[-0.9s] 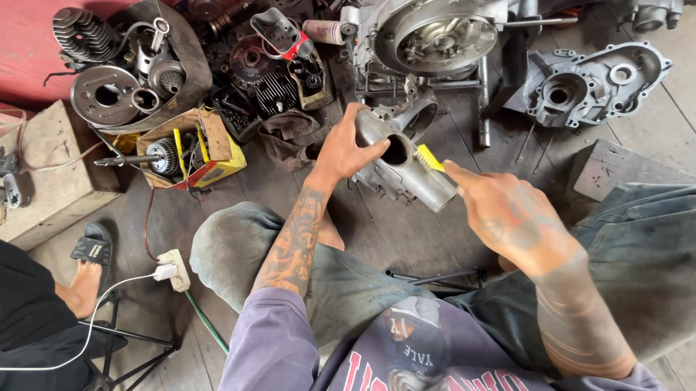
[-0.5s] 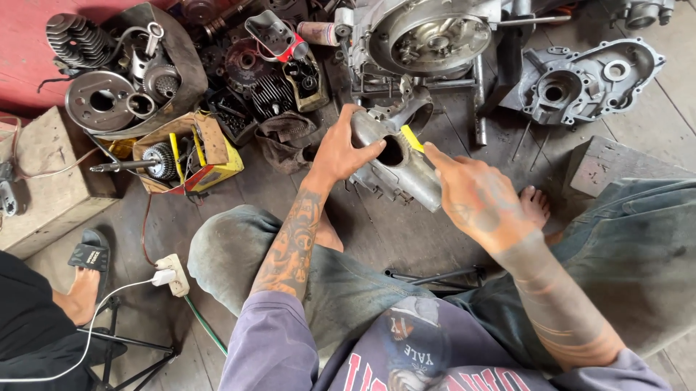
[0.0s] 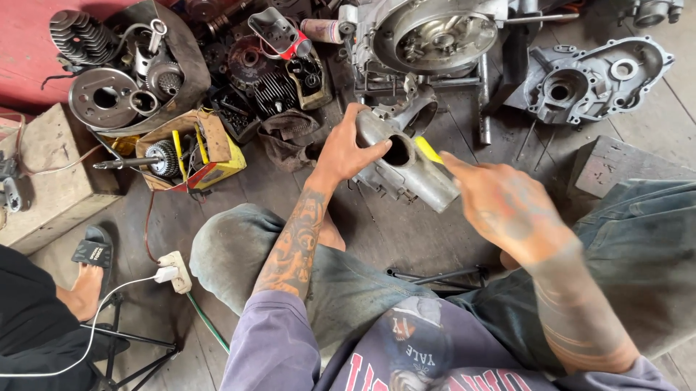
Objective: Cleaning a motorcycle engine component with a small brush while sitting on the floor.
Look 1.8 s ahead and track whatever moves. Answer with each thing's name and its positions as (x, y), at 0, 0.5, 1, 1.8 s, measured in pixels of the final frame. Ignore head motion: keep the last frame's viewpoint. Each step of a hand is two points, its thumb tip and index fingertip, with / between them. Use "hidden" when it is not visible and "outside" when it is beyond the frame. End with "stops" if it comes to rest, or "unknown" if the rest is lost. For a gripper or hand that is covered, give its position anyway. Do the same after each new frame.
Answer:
right hand: (471, 180)/(445, 151) (474, 183)/(445, 156) (463, 194)/(445, 159) (475, 175)/(446, 152)

